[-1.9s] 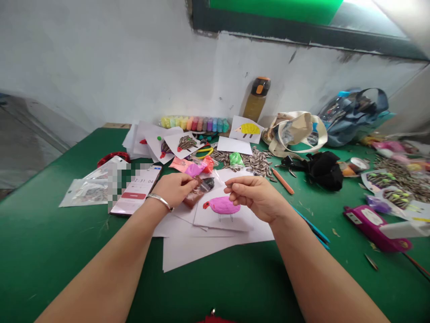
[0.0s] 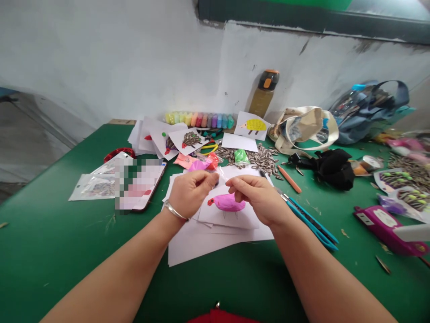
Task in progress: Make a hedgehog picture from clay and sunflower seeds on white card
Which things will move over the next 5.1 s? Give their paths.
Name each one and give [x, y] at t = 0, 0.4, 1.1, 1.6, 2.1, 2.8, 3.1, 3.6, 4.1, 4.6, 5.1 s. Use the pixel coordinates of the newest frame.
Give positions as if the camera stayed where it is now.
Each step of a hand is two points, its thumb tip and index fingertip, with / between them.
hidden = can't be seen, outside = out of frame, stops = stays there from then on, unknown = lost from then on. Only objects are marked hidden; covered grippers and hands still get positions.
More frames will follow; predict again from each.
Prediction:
small brown clay piece: [225, 183] [229, 182] [227, 184] [226, 186] [228, 186] [228, 186] [228, 185] [229, 186] [236, 210] [237, 216] [237, 216]
left hand: [217, 175]/[214, 189] [219, 174]/[215, 185] [229, 177]/[220, 203] [232, 181]/[226, 197] [232, 184]/[227, 195] [234, 186]/[228, 195] [232, 185]/[227, 192] [229, 180]/[225, 190] [224, 186]/[222, 197] [229, 197]/[226, 206] [229, 199]/[227, 204]
right hand: [232, 180]/[227, 186] [234, 179]/[230, 186] [223, 192]/[215, 190] [228, 188]/[224, 189] [231, 184]/[226, 188] [231, 185]/[226, 184] [234, 181]/[230, 186] [232, 185]/[231, 190] [237, 207]/[235, 213] [238, 211]/[235, 217] [236, 209]/[237, 214]

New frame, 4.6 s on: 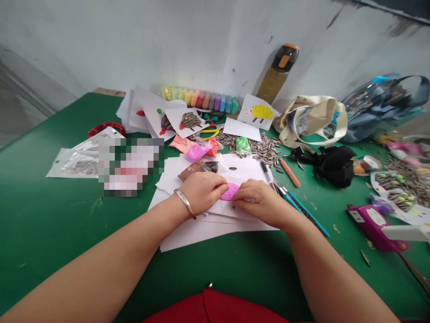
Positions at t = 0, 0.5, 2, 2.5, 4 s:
small brown clay piece: [233, 206] [233, 206] [241, 200] hidden hidden
left hand: [227, 187]/[223, 195] [226, 189]/[224, 194] [228, 204]/[231, 202] stops
right hand: [234, 202]/[231, 207] [233, 199]/[233, 204] [243, 195]/[244, 201] [231, 199]/[239, 201] [231, 202]/[245, 199]

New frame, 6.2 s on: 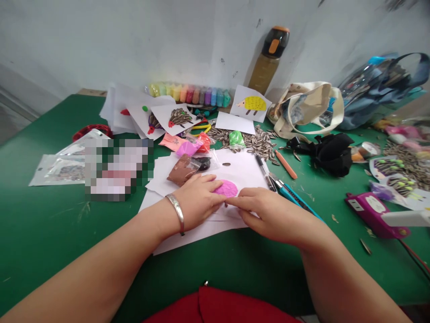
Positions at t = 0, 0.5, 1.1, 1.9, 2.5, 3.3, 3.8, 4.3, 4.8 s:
sunflower seed: [226, 164] [226, 164] [226, 164] [226, 164] [226, 164] [224, 164] [224, 166] [240, 199] [236, 200]
left hand: [224, 204]/[226, 202] [221, 204]/[226, 203] [218, 202]/[226, 202] [221, 198]/[225, 198] [220, 196]/[218, 201] [208, 185]/[204, 189] [210, 185]/[207, 190] [224, 208]/[221, 193] [225, 214]/[226, 190]
right hand: [242, 211]/[227, 210] [242, 211]/[227, 211] [242, 210]/[230, 209] [246, 208]/[226, 205] [245, 205]/[222, 199] [233, 164]/[227, 166] [230, 164]/[226, 167] [246, 201]/[236, 199] [243, 199]/[237, 201]

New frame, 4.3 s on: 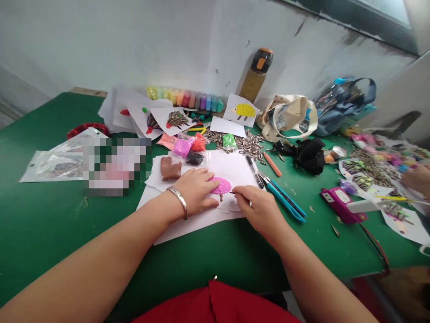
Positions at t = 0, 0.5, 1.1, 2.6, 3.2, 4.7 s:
sunflower seed: [232, 192] [229, 193] [226, 181] [224, 186] stops
white card with pink clay hedgehog: [220, 188] [220, 187] [216, 177] stops
left hand: [219, 202]/[216, 189] [220, 207]/[220, 186] [223, 191]/[214, 177] stops
right hand: [238, 195]/[229, 193] [235, 193]/[230, 195] [233, 184]/[231, 189] [230, 187]/[230, 196] stops

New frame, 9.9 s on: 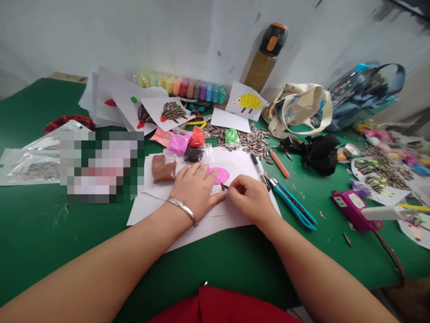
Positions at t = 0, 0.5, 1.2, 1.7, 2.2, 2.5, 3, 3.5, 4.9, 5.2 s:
sunflower seed: [225, 187] [224, 187] [225, 186] [225, 186] [231, 178] [230, 183] [227, 186] [233, 182] [225, 187] [226, 187]
right hand: [232, 189]/[231, 193] [232, 190]/[231, 194] [231, 189]/[231, 193] [231, 188]/[231, 192] [237, 181]/[236, 186] [237, 185]/[235, 191] [235, 188]/[232, 193] [238, 185]/[233, 188] [231, 190]/[232, 199] [231, 189]/[233, 199]

